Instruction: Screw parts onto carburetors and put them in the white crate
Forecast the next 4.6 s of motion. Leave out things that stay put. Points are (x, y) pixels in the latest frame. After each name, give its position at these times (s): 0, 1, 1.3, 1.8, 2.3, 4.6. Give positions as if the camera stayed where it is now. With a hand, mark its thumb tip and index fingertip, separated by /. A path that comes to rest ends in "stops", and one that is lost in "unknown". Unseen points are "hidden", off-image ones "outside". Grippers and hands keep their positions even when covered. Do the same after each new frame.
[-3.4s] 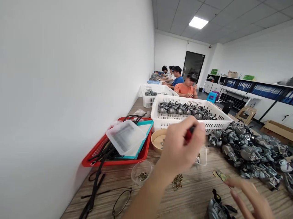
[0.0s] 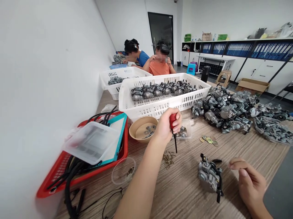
red-handled screwdriver: (174, 126) (176, 129) (177, 128) (180, 128) (179, 135) hidden
metal carburetor with black hose: (210, 176) (210, 176) (210, 176) (210, 176) (210, 176) (218, 173)
left hand: (180, 106)/(176, 118) (183, 112)/(185, 118) (183, 109)/(184, 119) (188, 113)/(184, 123) (183, 110)/(181, 135) unknown
right hand: (240, 169)/(231, 171) (234, 167)/(228, 172) (234, 167)/(228, 172) (233, 166)/(227, 171) (222, 172)/(220, 165) (231, 194)/(229, 175)

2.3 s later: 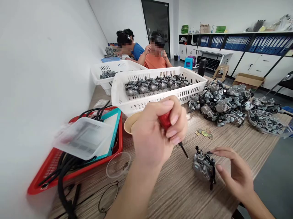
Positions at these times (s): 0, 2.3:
metal carburetor with black hose: (203, 166) (210, 164)
right hand: (215, 162)/(213, 156) (222, 182)/(220, 165)

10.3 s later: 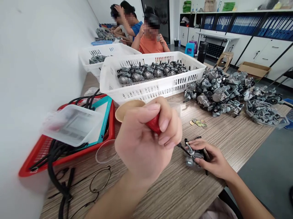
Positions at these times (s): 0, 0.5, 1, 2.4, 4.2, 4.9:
red-handled screwdriver: (158, 126) (162, 128) (164, 126) (170, 129) hidden hidden
metal carburetor with black hose: (195, 155) (194, 155) (194, 155) (195, 156) hidden (202, 165)
left hand: (164, 99)/(156, 134) (170, 102)/(164, 137) (170, 104)/(165, 133) (181, 103)/(175, 134) (213, 83)/(225, 128) (200, 91)/(220, 126)
right hand: (193, 159)/(190, 150) (197, 160)/(190, 149) (197, 158)/(190, 148) (192, 159)/(191, 149) (202, 154)/(200, 146) (194, 157)/(201, 153)

